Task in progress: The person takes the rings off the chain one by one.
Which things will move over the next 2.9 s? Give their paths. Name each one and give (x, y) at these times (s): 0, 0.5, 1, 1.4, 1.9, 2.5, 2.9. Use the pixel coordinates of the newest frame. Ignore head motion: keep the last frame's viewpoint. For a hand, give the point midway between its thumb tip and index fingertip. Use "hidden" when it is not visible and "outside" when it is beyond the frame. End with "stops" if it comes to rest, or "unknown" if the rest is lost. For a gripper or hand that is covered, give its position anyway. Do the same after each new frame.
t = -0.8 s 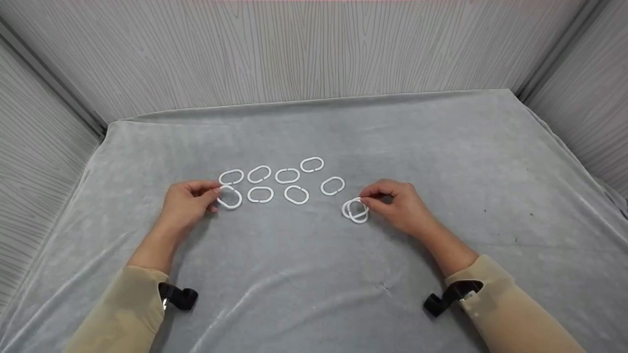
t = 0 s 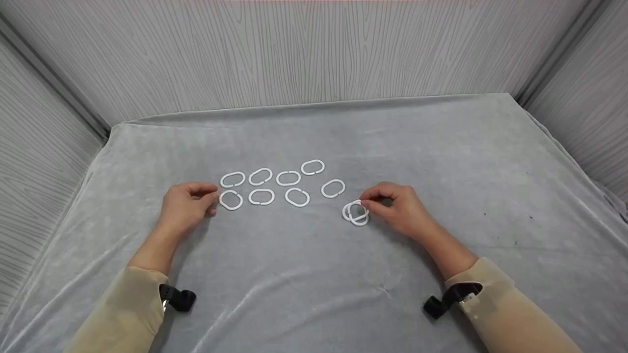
left hand: (214, 187) (236, 180) (299, 190) (330, 195) (339, 199) (342, 202) (343, 203)

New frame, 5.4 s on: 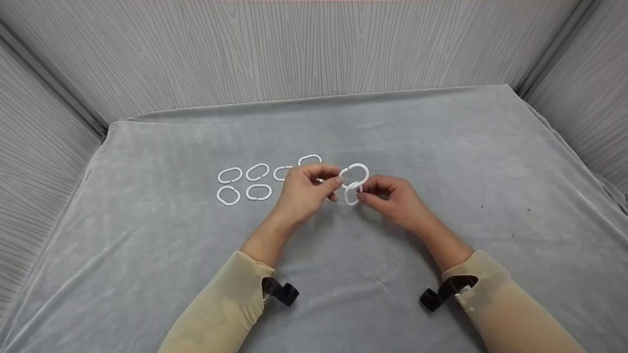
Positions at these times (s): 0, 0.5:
white plastic C-ring: (353, 176) (342, 182)
left hand: (340, 174) (326, 176)

